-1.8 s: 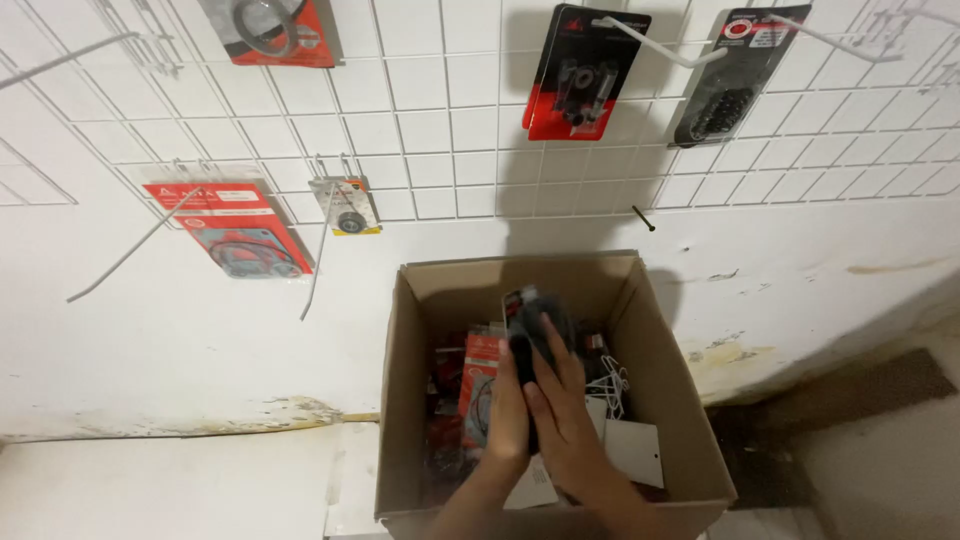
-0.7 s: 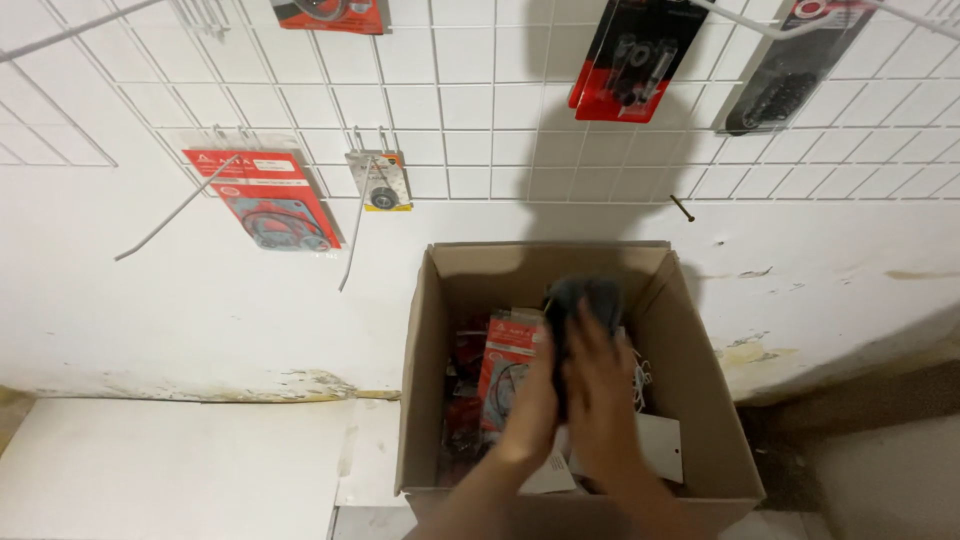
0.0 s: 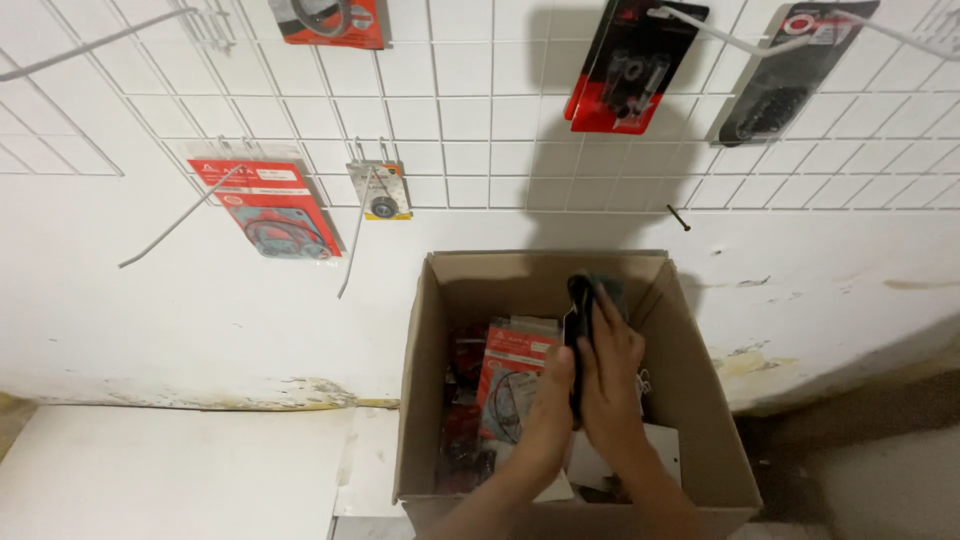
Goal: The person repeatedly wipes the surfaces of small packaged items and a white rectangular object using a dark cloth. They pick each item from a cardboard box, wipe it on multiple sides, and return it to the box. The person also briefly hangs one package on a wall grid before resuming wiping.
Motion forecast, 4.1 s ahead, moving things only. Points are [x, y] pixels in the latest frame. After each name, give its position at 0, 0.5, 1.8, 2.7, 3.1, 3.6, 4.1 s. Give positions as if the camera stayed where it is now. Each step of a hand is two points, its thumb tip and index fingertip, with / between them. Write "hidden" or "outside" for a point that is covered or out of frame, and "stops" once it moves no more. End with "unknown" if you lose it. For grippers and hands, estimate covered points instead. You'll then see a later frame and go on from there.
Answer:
white and red blister pack of springs: [569, 342] [545, 346] [528, 317] [546, 281] [558, 288] [587, 308] [562, 298]
dark cloth with yellow trim: [585, 322] [590, 386] [508, 391] [547, 341] [570, 318] [598, 298] [573, 340]
left hand: [560, 353]/[583, 334] [502, 322]/[547, 311] [511, 344]/[545, 334] [527, 305]/[555, 274] [562, 273]/[565, 251] [588, 304]/[591, 278] [574, 338]/[570, 286]
right hand: [581, 346]/[588, 297] [589, 345]/[586, 328] [490, 439]/[506, 361] [590, 287]/[599, 244] [585, 296]/[591, 277] [604, 286]/[619, 254] [571, 349]/[572, 308]

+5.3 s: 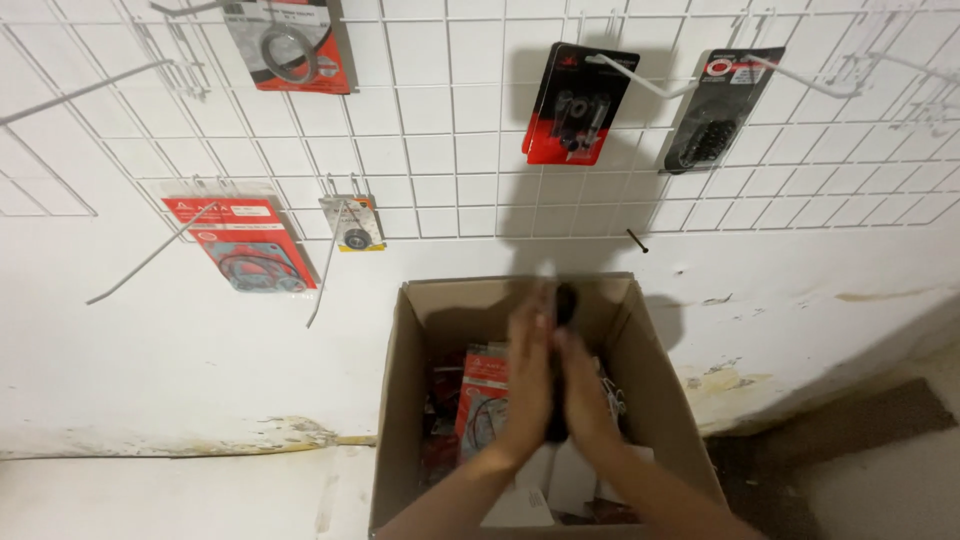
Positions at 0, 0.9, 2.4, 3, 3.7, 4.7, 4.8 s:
white and red blister pack of springs: [547, 307] [543, 304] [517, 294] [522, 308] [508, 319] [504, 323] [535, 352]
dark cloth with yellow trim: [561, 345] [554, 326] [599, 334] [534, 327] [525, 364] [520, 370] [551, 344]
left hand: [542, 323]/[545, 292] [563, 347]/[530, 298] [539, 320]/[517, 296] [513, 340]/[528, 309] [489, 331]/[525, 314] [485, 337]/[498, 318] [522, 359]/[543, 339]
right hand: [565, 346]/[544, 344] [548, 335]/[562, 291] [616, 339]/[610, 311] [526, 356]/[535, 305] [523, 398]/[513, 358] [515, 410]/[511, 355] [543, 358]/[544, 311]

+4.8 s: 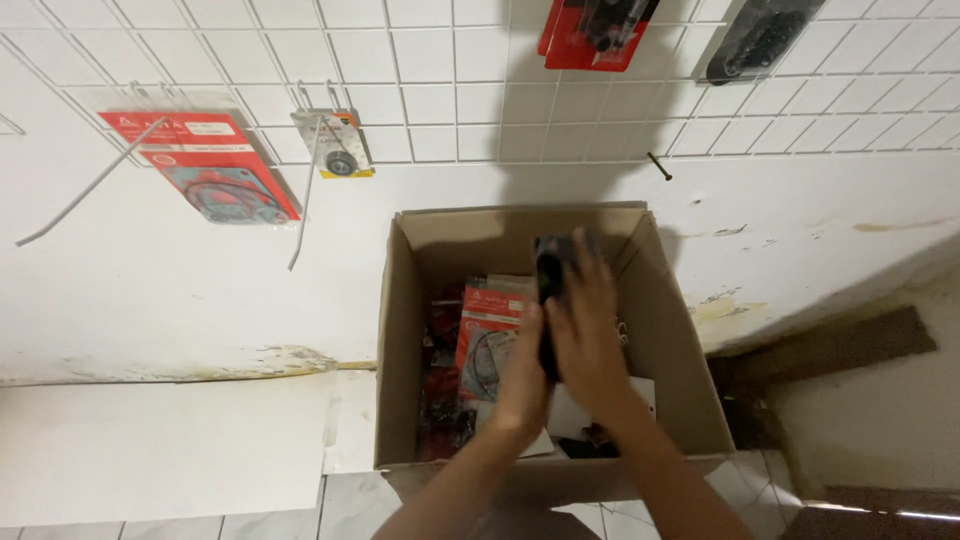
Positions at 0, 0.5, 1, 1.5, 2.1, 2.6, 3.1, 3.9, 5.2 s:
white and red blister pack of springs: [538, 300] [538, 300] [525, 297] [525, 289] [481, 274] [522, 256] [526, 287] [496, 278] [519, 286]
dark cloth with yellow trim: [558, 293] [556, 285] [540, 277] [549, 274] [530, 338] [531, 295] [552, 288] [513, 342] [512, 336]
left hand: [525, 309]/[546, 284] [528, 316]/[554, 296] [519, 309]/[548, 291] [514, 305]/[527, 269] [457, 284]/[458, 244] [499, 296]/[535, 275] [513, 296]/[549, 271] [459, 280]/[492, 278] [479, 277]/[514, 286]
right hand: [548, 308]/[551, 256] [549, 291]/[555, 241] [538, 293]/[530, 250] [554, 285]/[559, 238] [527, 350]/[523, 323] [523, 315]/[516, 264] [550, 280]/[555, 233] [523, 361]/[499, 321] [523, 363]/[495, 320]

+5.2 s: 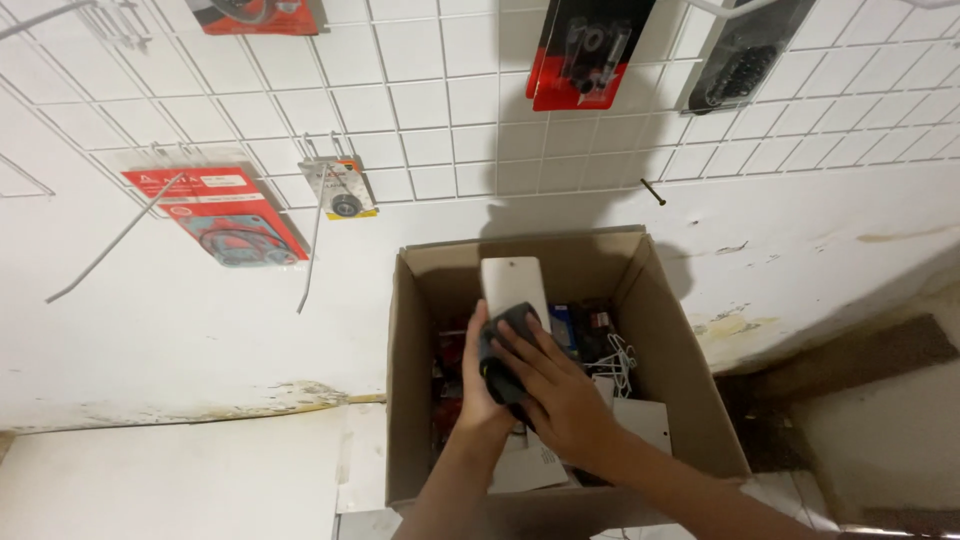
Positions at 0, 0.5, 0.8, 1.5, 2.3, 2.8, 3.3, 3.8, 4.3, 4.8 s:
white and red blister pack of springs: [516, 310] [493, 312] [527, 349] [505, 323] [498, 318] [512, 311] [515, 311] [512, 312] [509, 319] [531, 330]
dark cloth with yellow trim: [510, 360] [504, 376] [519, 299] [524, 324] [540, 341] [489, 364] [498, 354] [506, 357] [543, 351] [542, 303]
left hand: [476, 303]/[511, 310] [456, 297]/[498, 308] [502, 312]/[534, 311] [492, 319]/[514, 310] [474, 322]/[489, 313] [506, 310]/[522, 310] [499, 313]/[522, 309] [497, 317]/[527, 310] [489, 314]/[511, 305] [499, 323]/[526, 326]
right hand: [522, 387]/[492, 345] [522, 392]/[483, 361] [516, 321]/[499, 276] [521, 343]/[512, 294] [541, 369]/[524, 315] [483, 396]/[467, 354] [493, 379]/[473, 337] [509, 387]/[485, 338] [548, 368]/[528, 334] [538, 304]/[528, 260]

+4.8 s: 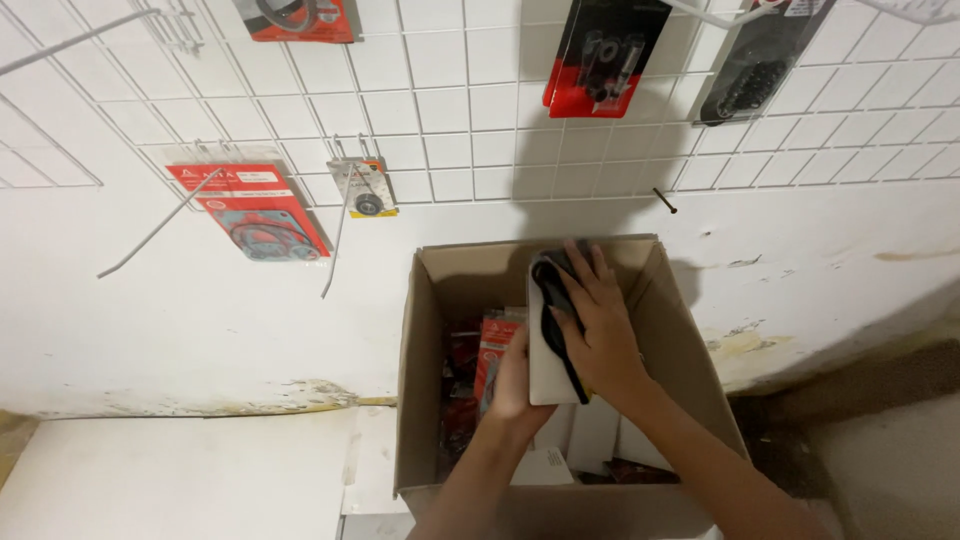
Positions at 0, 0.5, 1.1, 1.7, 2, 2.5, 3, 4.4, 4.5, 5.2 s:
white and red blister pack of springs: [549, 333] [540, 333] [534, 321] [545, 311] [524, 324] [558, 321] [547, 318] [549, 326] [534, 319] [547, 321]
dark cloth with yellow trim: [561, 305] [547, 295] [538, 383] [533, 344] [560, 368] [591, 383] [596, 332] [558, 296] [559, 309] [580, 309]
left hand: [518, 325]/[545, 329] [527, 321]/[553, 312] [506, 330]/[527, 325] [506, 343]/[521, 321] [503, 312]/[517, 285] [554, 337]/[515, 295] [548, 338]/[546, 292] [539, 274]/[548, 287] [518, 295]/[546, 291] [504, 281]/[532, 309]
right hand: [557, 306]/[548, 263] [541, 322]/[531, 270] [558, 410]/[523, 376] [526, 367]/[515, 315] [562, 357]/[559, 328] [592, 361]/[597, 342] [608, 337]/[592, 276] [569, 299]/[550, 241] [573, 325]/[545, 278] [584, 314]/[562, 266]

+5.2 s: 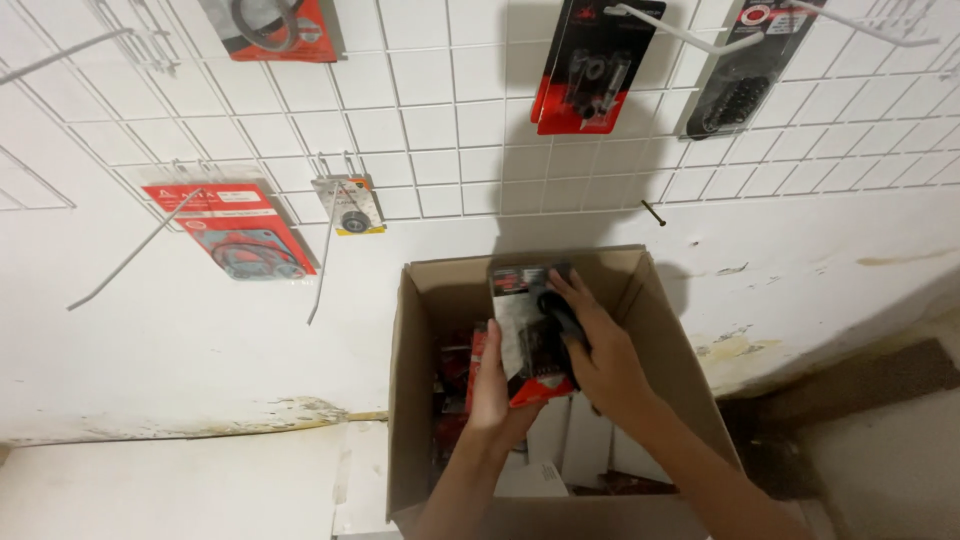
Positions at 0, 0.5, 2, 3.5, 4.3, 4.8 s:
white and red blister pack of springs: [533, 334] [526, 334] [514, 318] [498, 327] [553, 341] [668, 279]
dark cloth with yellow trim: hidden [542, 320] [508, 341] [587, 363] [680, 443] [680, 443]
left hand: [489, 295]/[517, 321] [500, 327]/[534, 315] [485, 307]/[519, 315] [460, 319]/[502, 298] [528, 328]/[519, 327] [631, 279]/[639, 265]
right hand: [569, 328]/[546, 280] [553, 365]/[530, 307] [511, 394]/[491, 352] [581, 344]/[584, 332] [584, 330]/[568, 323] [708, 287]/[718, 241]

